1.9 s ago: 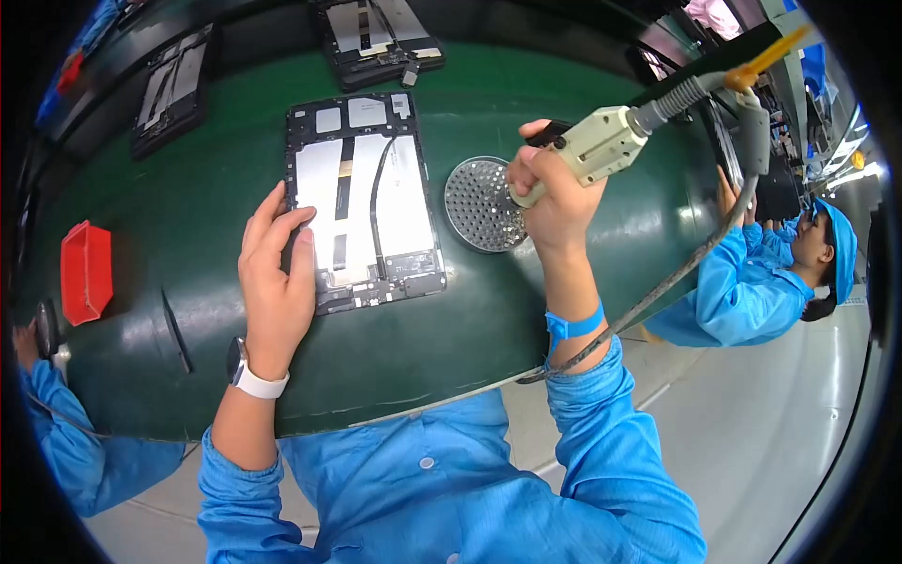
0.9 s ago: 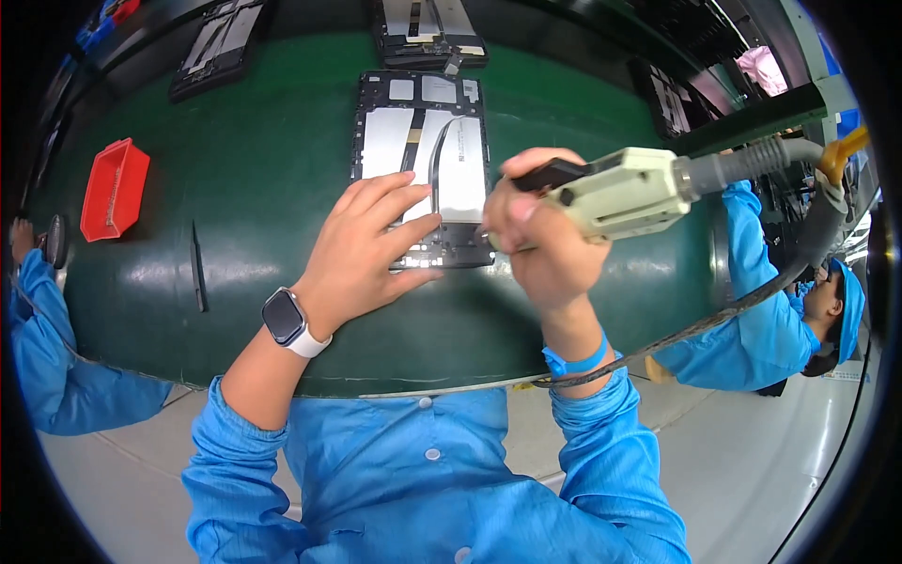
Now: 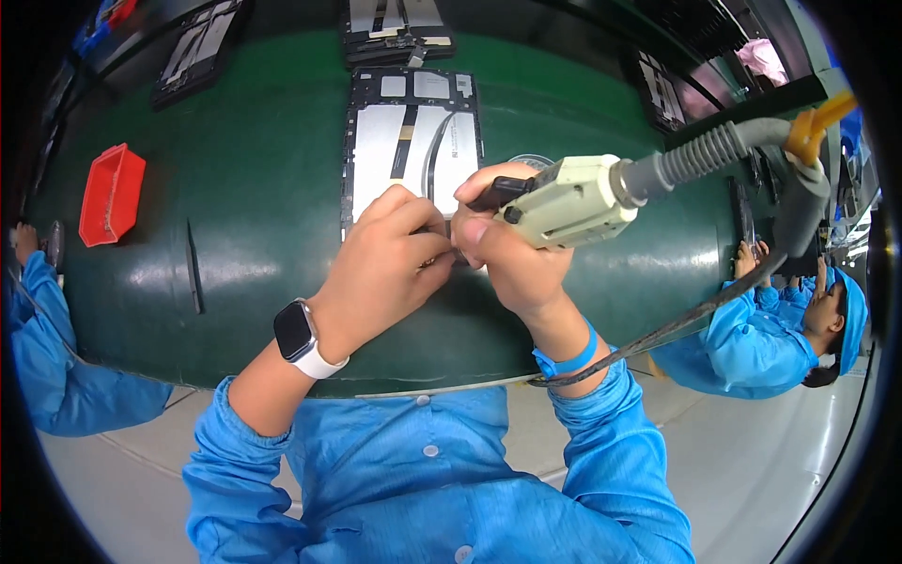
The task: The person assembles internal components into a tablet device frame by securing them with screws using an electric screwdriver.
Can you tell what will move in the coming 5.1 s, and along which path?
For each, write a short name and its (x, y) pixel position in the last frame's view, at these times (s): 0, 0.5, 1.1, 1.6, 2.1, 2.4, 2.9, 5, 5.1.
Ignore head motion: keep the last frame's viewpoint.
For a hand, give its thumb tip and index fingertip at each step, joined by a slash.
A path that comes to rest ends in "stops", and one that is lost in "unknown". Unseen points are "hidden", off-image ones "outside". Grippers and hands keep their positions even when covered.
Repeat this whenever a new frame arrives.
cream electric screwdriver: (567, 203) (610, 185) (618, 174) (617, 173) (607, 171) (628, 171) (630, 144) (638, 181) (638, 182)
open tablet frame with flex cables: (411, 159) (420, 163) (430, 163) (440, 162) (448, 161) (433, 139) (468, 66) (451, 7) (451, 7)
open tablet frame with flex cables: (396, 20) (396, 20) (396, 20) (396, 20) (396, 20) (396, 20) (396, 20) (389, 144) (404, 160)
left hand: (442, 260)/(445, 250) (429, 249)/(437, 236) (405, 284)/(421, 268) (406, 296)/(422, 274) (396, 287)/(404, 269) (360, 241)/(370, 217) (422, 149)/(430, 131) (277, 190)/(266, 132) (300, 214)/(280, 148)
right hand: (470, 221)/(469, 181) (496, 198)/(497, 154) (512, 179)/(521, 139) (510, 182)/(520, 140) (510, 181)/(519, 139) (544, 161)/(558, 130) (556, 129)/(573, 113) (581, 178)/(583, 159) (582, 178)/(584, 158)

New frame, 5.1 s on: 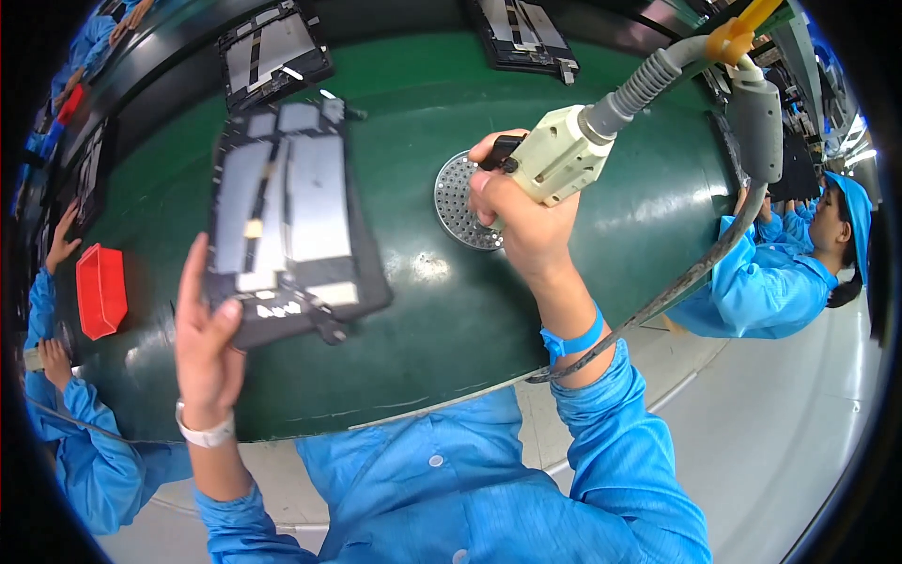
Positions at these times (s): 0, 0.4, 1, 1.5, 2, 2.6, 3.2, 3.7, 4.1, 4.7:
cream electric screwdriver: (555, 155) (562, 146) (534, 153) (544, 160) (549, 165) (545, 162) (559, 168) (569, 181) (546, 209) (495, 211)
open tablet frame with flex cables: (275, 54) (275, 54) (235, 56) (235, 63) (182, 95) stops
open tablet frame with flex cables: (292, 219) (317, 217) (318, 205) stops
left hand: (226, 294)/(202, 233) (324, 340)/(280, 279) (254, 97)/(265, 80) (215, 89)/(190, 71) (362, 336)/(379, 318) (359, 337)/(383, 316) (377, 298)/(385, 270) (390, 300)/(389, 284) stops
right hand: (482, 172)/(481, 148) (481, 164)/(490, 133) (462, 172)/(478, 137) (466, 175)/(474, 145) (467, 185)/(466, 147) (466, 185)/(468, 145) (462, 193)/(482, 148) (463, 202)/(468, 159) (438, 240)/(425, 192) (393, 260)/(390, 220)

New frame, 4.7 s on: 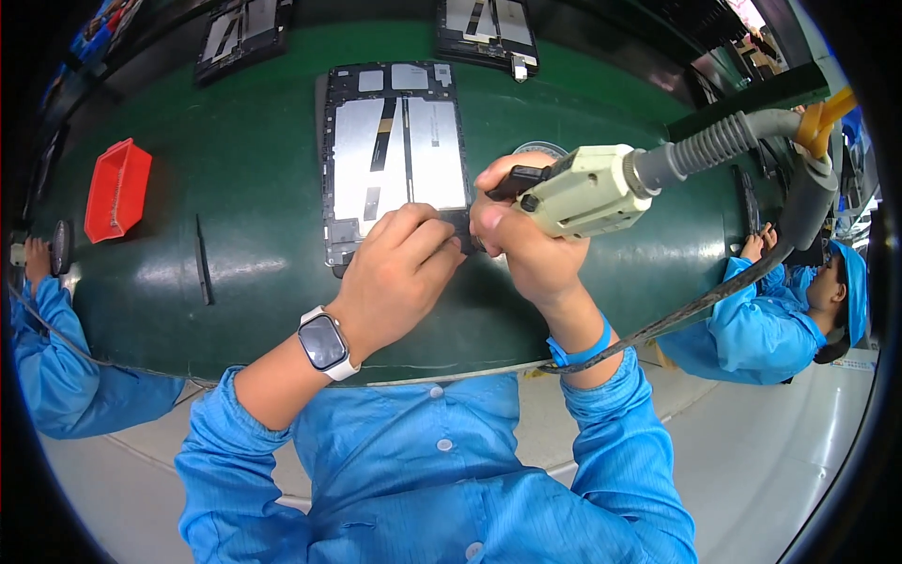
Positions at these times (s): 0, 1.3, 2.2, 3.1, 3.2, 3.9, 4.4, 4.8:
cream electric screwdriver: (586, 192) (643, 169) (654, 170) (560, 188) (554, 193) (609, 172) (603, 153) (597, 154)
open tablet frame with flex cables: (395, 158) (417, 161) (394, 157) (376, 161) (377, 160) (417, 154) (465, 164) (462, 162)
left hand: (452, 263)/(451, 249) (395, 262)/(347, 223) (386, 262)/(342, 218) (386, 265)/(348, 217) (383, 264)/(346, 218) (426, 259)/(431, 238) (426, 267)/(427, 249) (422, 269)/(426, 246)
right hand: (482, 215)/(491, 177) (583, 163)/(591, 142) (569, 158)/(568, 127) (449, 213)/(450, 179) (447, 213)/(449, 178) (514, 176)/(518, 138) (514, 161)/(519, 125) (508, 162)/(515, 125)

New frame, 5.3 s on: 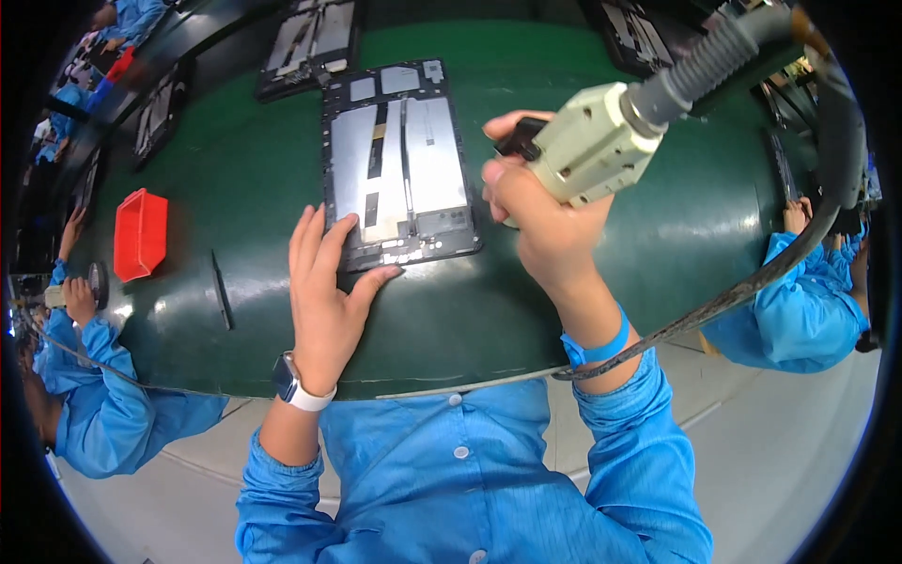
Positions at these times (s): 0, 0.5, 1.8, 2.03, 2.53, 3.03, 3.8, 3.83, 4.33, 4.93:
cream electric screwdriver: (592, 145) (567, 168) (642, 133) (641, 142) (645, 136) (636, 133) (659, 146) (662, 147) (593, 172) (562, 175)
open tablet frame with flex cables: (397, 162) (417, 134) (272, 54) stops
open tablet frame with flex cables: (310, 45) (310, 45) (289, 48) (375, 145) (404, 162) (406, 157) (402, 160) (402, 161) (397, 169) (394, 163)
left hand: (379, 271)/(343, 218) (376, 232)/(361, 177) (226, 85)/(229, 90) (318, 185)/(316, 169) (407, 292)/(430, 276) (432, 273)/(448, 253) (444, 264)/(453, 245) (445, 265)/(453, 245) (452, 267)/(458, 244) (457, 267)/(459, 250)
right hand: (495, 165)/(499, 124) (486, 182)/(503, 143) (572, 133)/(578, 105) (570, 146)/(577, 125) (579, 148)/(578, 129) (575, 145)/(574, 128) (584, 152)/(588, 123) (586, 153)/(589, 123) (492, 197)/(491, 160) (475, 205)/(476, 160)

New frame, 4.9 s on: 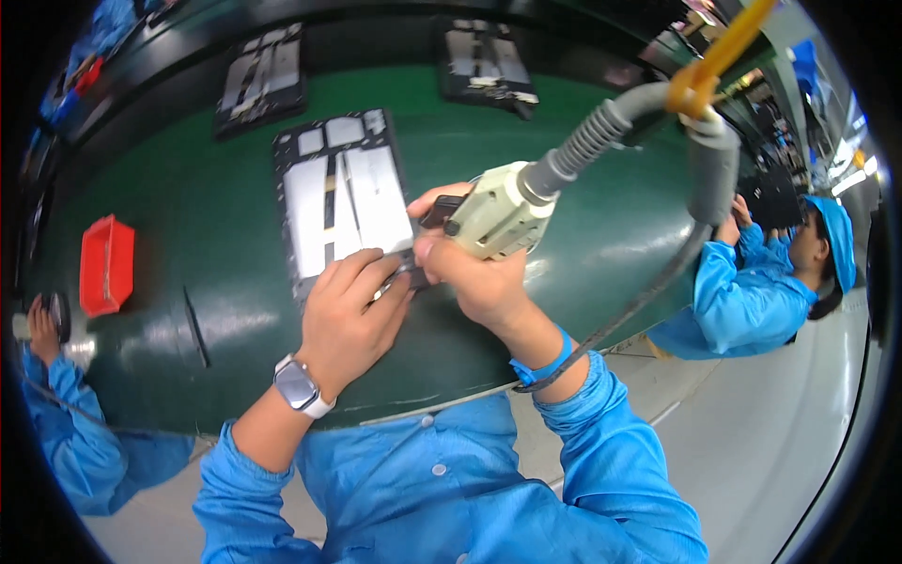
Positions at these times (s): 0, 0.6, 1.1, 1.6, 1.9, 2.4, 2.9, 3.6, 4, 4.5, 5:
cream electric screwdriver: (499, 211) (581, 186) (573, 187) (604, 175) (522, 197) (521, 203) (521, 205) (473, 226) (460, 221) (476, 214) (475, 219)
left hand: (406, 298)/(407, 282) (399, 294)/(401, 280) (399, 298)/(400, 282) (404, 293)/(396, 267) (404, 297)/(401, 283) (410, 298)/(401, 291) (397, 294)/(400, 254) (347, 273)/(366, 248) (385, 294)/(388, 284) (387, 303)/(383, 280) (378, 304)/(381, 288)
right hand: (423, 242)/(423, 202) (525, 193)/(529, 172) (521, 197)/(525, 176) (523, 191)/(509, 158) (423, 243)/(401, 197) (421, 252)/(407, 205) (430, 242)/(416, 200) (391, 259)/(388, 230) (386, 257)/(380, 229) (397, 240)/(396, 206) (397, 249)/(396, 210)

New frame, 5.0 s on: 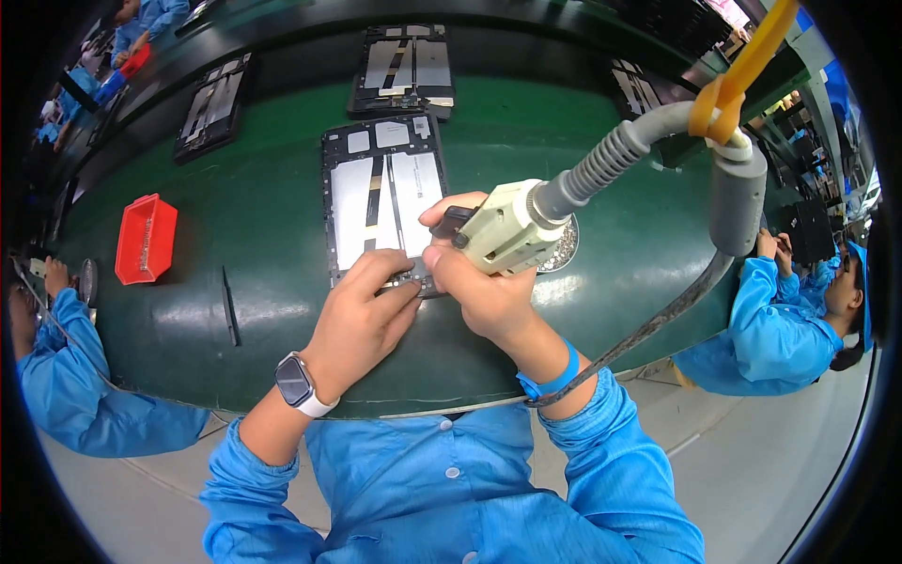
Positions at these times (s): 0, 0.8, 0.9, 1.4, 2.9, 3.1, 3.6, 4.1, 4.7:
cream electric screwdriver: (510, 227) (497, 231) (497, 232) (496, 231) (525, 206) (528, 209) (522, 206) (518, 203) (513, 208)
right hand: (433, 249)/(435, 212) (423, 253)/(425, 218) (423, 253)/(426, 218) (423, 255)/(424, 219) (443, 222)/(453, 187) (443, 225)/(453, 190) (441, 225)/(448, 189) stops

